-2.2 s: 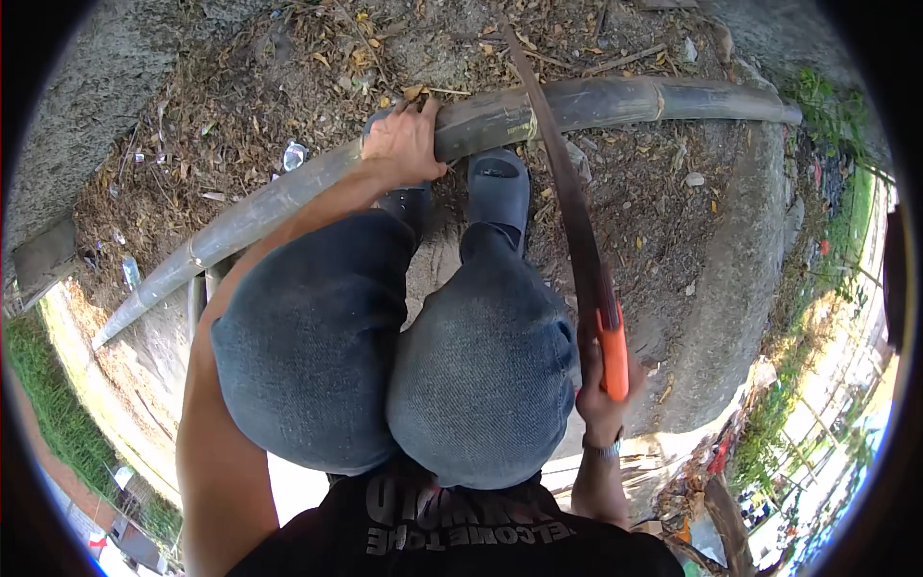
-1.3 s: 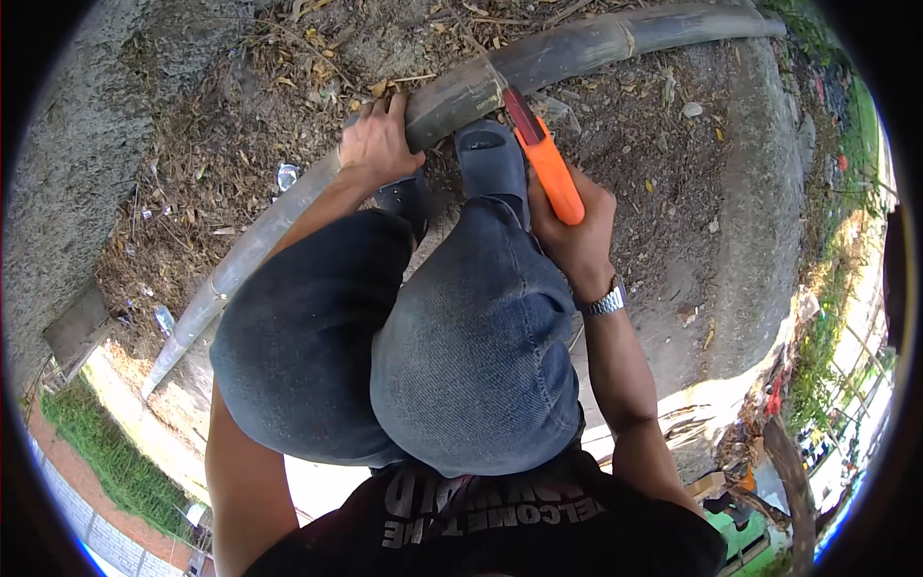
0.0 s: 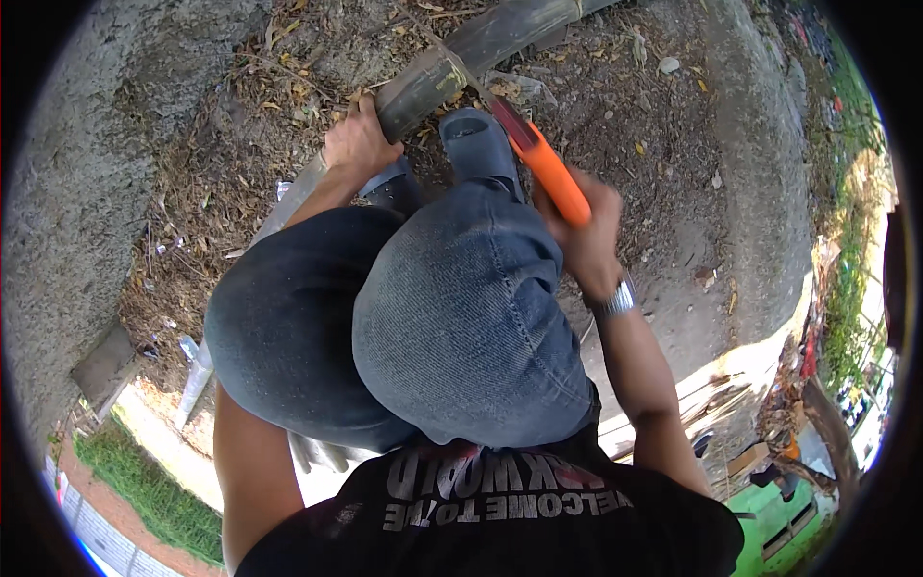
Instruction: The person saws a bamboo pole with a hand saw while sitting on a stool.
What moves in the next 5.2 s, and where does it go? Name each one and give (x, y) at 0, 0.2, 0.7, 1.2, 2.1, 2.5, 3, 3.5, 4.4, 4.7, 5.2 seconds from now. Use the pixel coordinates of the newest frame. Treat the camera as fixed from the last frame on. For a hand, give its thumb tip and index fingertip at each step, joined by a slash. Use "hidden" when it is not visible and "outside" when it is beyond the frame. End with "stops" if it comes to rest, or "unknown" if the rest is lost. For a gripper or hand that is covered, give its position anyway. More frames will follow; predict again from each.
hand saw with orange handle: (498, 110) (478, 112) (458, 77) (488, 86) (615, 15) (552, 130) (519, 132) (509, 114) (468, 78) (536, 136) (517, 111)
long bamboo pole: (401, 104) (394, 112) (398, 113) (386, 91) (403, 100) (397, 99) (378, 95) (379, 80) (392, 94) (398, 79) (392, 84)
left hand: (393, 142)/(360, 102) (389, 147)/(357, 108) (396, 145)/(365, 101) (389, 130)/(356, 96) (408, 130)/(391, 93) (399, 145)/(374, 97) (376, 125)/(361, 74) (393, 100)/(356, 60) (404, 110)/(370, 75) (396, 112)/(363, 77) (394, 113)/(364, 80)
right hand: (540, 196)/(548, 191) (513, 198)/(524, 192) (508, 158)/(522, 159) (535, 167)/(545, 169) (724, 142)/(725, 120) (609, 248)/(618, 246) (572, 213)/(583, 222) (570, 195)/(582, 205) (543, 158)/(550, 161) (587, 223)/(588, 219) (584, 205)/(589, 195)

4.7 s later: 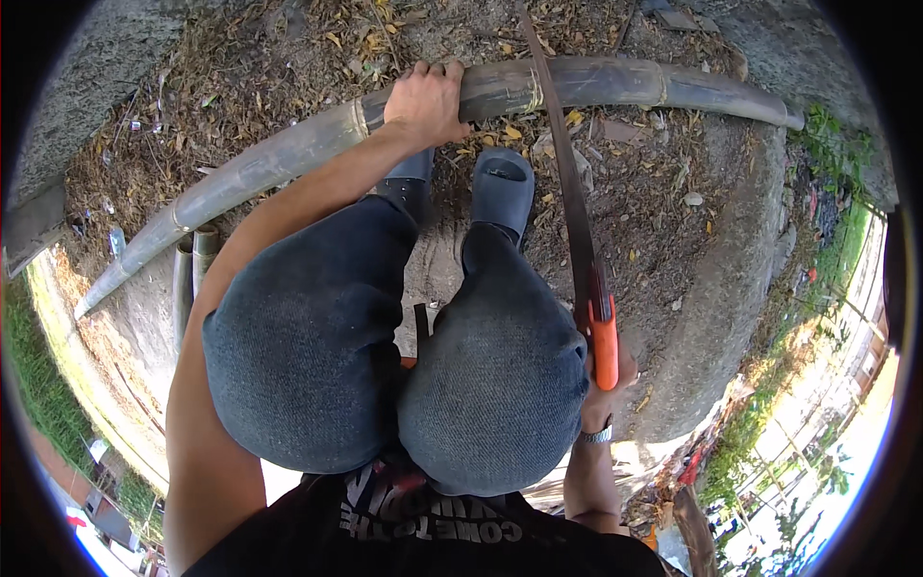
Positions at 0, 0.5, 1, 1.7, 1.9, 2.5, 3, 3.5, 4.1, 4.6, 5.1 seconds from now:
hand saw with orange handle: (578, 224) (570, 190) (567, 182) (561, 182) (564, 182) (547, 185) (561, 219) (553, 153) (550, 252) (537, 167) (526, 126)
long bamboo pole: (473, 92) (466, 95) (469, 94) (465, 98) (470, 94) (461, 94) (469, 98) (456, 93) (462, 82) (452, 69) (450, 70)
left hand: (453, 122)/(442, 70) (450, 122)/(442, 74) (454, 122)/(443, 73) (450, 124)/(440, 74) (452, 124)/(444, 70) (448, 121)/(437, 67) (452, 128)/(445, 75) (448, 121)/(442, 68) (451, 109)/(443, 54) (446, 99)/(432, 55) (443, 96)/(427, 49)
right hand: (585, 318)/(587, 314) (586, 300)/(593, 292) (580, 288)/(585, 293) (582, 288)/(585, 295) (576, 291)/(580, 295) (553, 289)/(558, 289) (582, 309)/(552, 295) (568, 251)/(567, 243) (542, 337)/(550, 344) (543, 282)/(550, 289) (528, 229)/(536, 231)

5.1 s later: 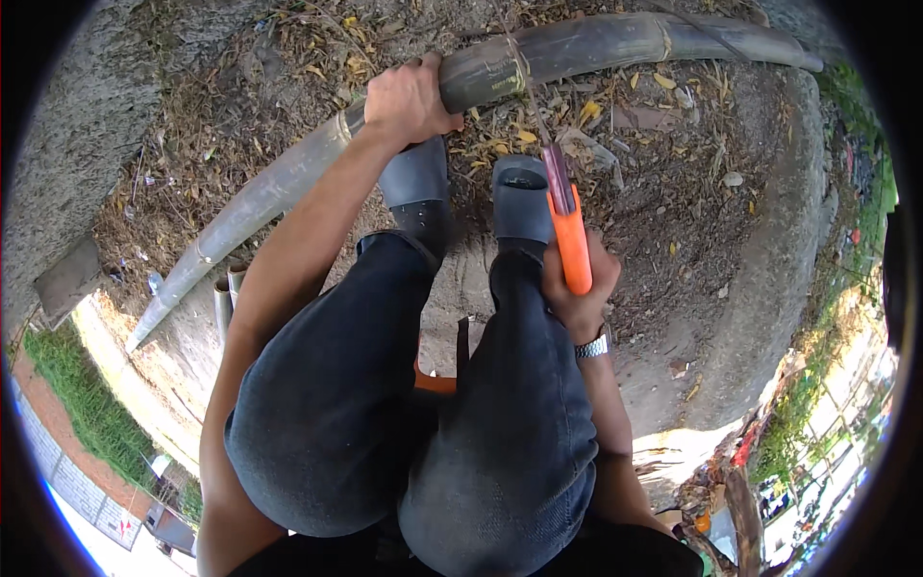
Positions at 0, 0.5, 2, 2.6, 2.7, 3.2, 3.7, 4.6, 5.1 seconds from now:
hand saw with orange handle: (548, 141) (564, 268) (571, 228) (526, 102) (543, 138) (625, 158) (613, 191) (598, 169) (587, 194)
long bamboo pole: (457, 81) (462, 84) (457, 79) (441, 74) (452, 80) (458, 79) (445, 84) (464, 115) (457, 110)
left hand: (455, 112)/(428, 61) (461, 112)/(434, 60) (459, 110)/(429, 58) (453, 115)/(423, 65) (453, 115)/(423, 68) (460, 116)/(432, 65) (449, 118)/(436, 71) (455, 149)/(447, 83) (440, 147)/(440, 79)
right hand: (559, 257)/(568, 259) (577, 364)/(582, 363) (574, 325)/(582, 306) (549, 204)/(563, 216) (547, 258)/(560, 254) (609, 276)/(618, 261) (604, 327)/(610, 309) (619, 286)/(627, 280) (610, 310)/(615, 292)

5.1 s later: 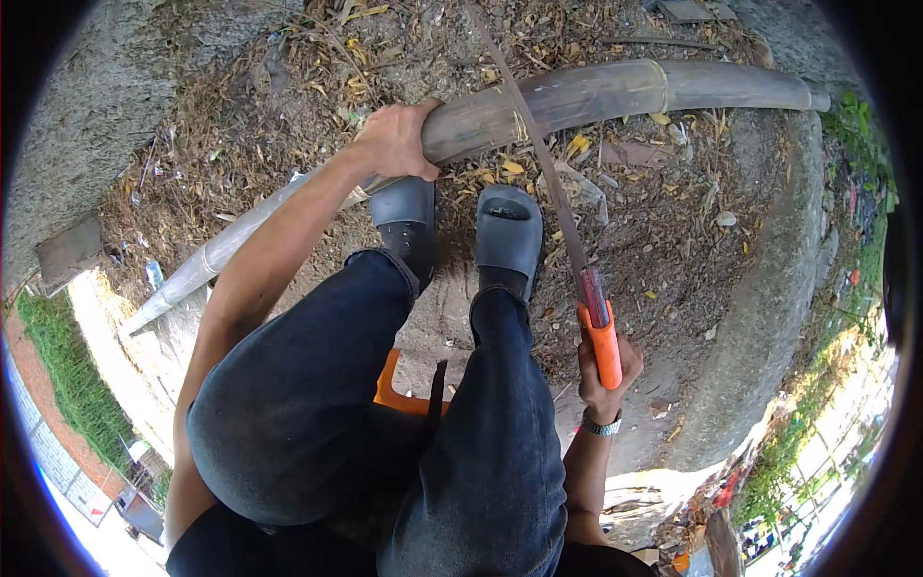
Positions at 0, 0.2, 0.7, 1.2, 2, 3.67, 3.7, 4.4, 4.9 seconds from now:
hand saw with orange handle: (567, 224) (573, 208) (572, 205) (541, 170) (564, 201) (555, 238) (554, 250) (559, 293) (556, 252)
left hand: (426, 168)/(434, 101) (430, 165)/(442, 102) (426, 160)/(438, 100) (431, 158)/(443, 102) (427, 159)/(441, 99) (426, 153)/(441, 109) (424, 152)/(439, 107) (419, 144)/(434, 101) (428, 163)/(444, 107)
right hand: (581, 342)/(589, 324) (591, 333)/(598, 326) (601, 334)/(598, 321) (560, 291)/(563, 283) (585, 319)/(583, 310) (560, 357)/(559, 354) (557, 348)/(557, 345) (552, 361)/(557, 338) (562, 367)/(565, 354)

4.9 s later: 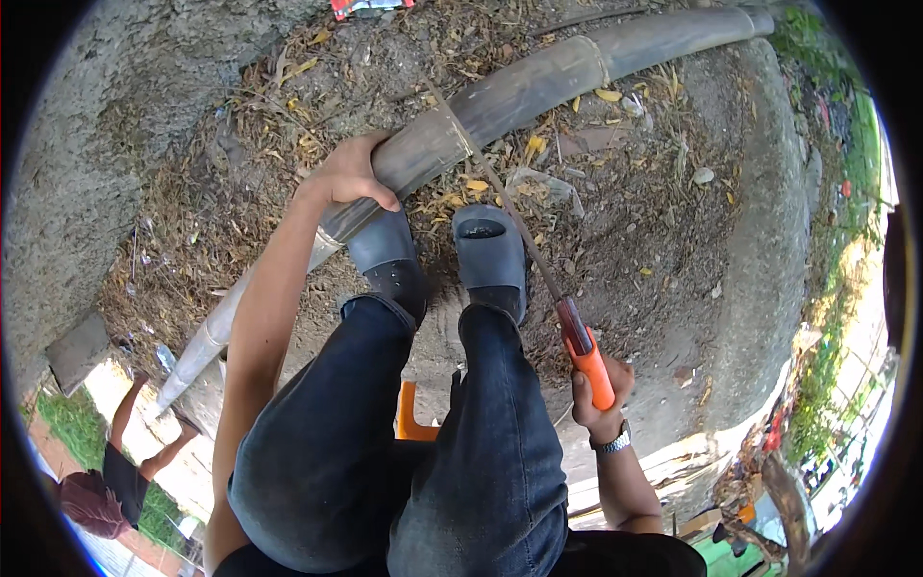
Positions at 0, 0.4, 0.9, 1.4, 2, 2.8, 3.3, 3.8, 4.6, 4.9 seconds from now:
hand saw with orange handle: (537, 257) (507, 185) (523, 174) (541, 236) (491, 168) (496, 218) (523, 249) (480, 166) (522, 217) (525, 255)
long bamboo pole: (401, 160) (402, 167) (395, 153) (400, 150) (410, 138) (416, 137) (417, 143) (401, 136) (409, 128) (402, 132)
left hand: (391, 203)/(394, 140) (446, 183)/(415, 117) (436, 170)/(412, 96) (426, 165)/(405, 111) (424, 166)/(400, 112) (418, 164)/(390, 118) (422, 169)/(393, 112) (423, 169)/(394, 119) (416, 157)/(386, 114) (421, 164)/(391, 120)
right hand: (569, 368)/(570, 354) (549, 305)/(548, 299) (588, 316)/(565, 309) (584, 358)/(574, 341) (537, 268)/(541, 279) (525, 317)/(530, 307) (540, 326)/(539, 315) (522, 273)/(532, 287) (555, 343)/(558, 345) (554, 375)/(556, 369)

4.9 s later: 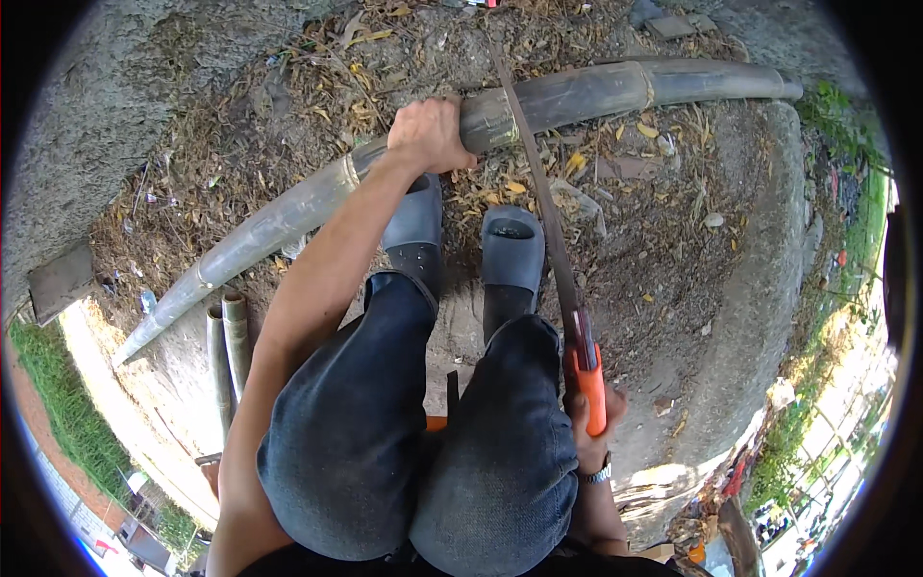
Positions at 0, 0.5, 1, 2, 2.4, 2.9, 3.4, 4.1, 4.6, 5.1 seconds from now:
hand saw with orange handle: (560, 260) (559, 255) (636, 218) (798, 435) (645, 337) (622, 256) (627, 280) (579, 260) (590, 277) (587, 291)
long bamboo pole: (467, 123) (474, 116) (483, 117) (430, 176) (472, 185) (458, 171) (483, 171) (480, 190) (491, 217) (486, 223)
left hand: (470, 158)/(449, 110) (472, 151)/(449, 105) (475, 157)/(454, 112) (436, 186)/(420, 127) (370, 162)/(360, 109) (496, 198)/(479, 118) (496, 201)/(474, 151) (491, 215)/(481, 164) (512, 247)/(497, 180) (512, 246)/(487, 189)
right hand: (570, 374)/(570, 370) (570, 362)/(570, 366) (641, 338)/(623, 351) (706, 576)/(701, 562) (637, 440)/(640, 425) (608, 380)/(610, 357) (598, 400)/(605, 378) (621, 357)/(607, 359) (622, 369)/(613, 367) (607, 388)/(603, 381)

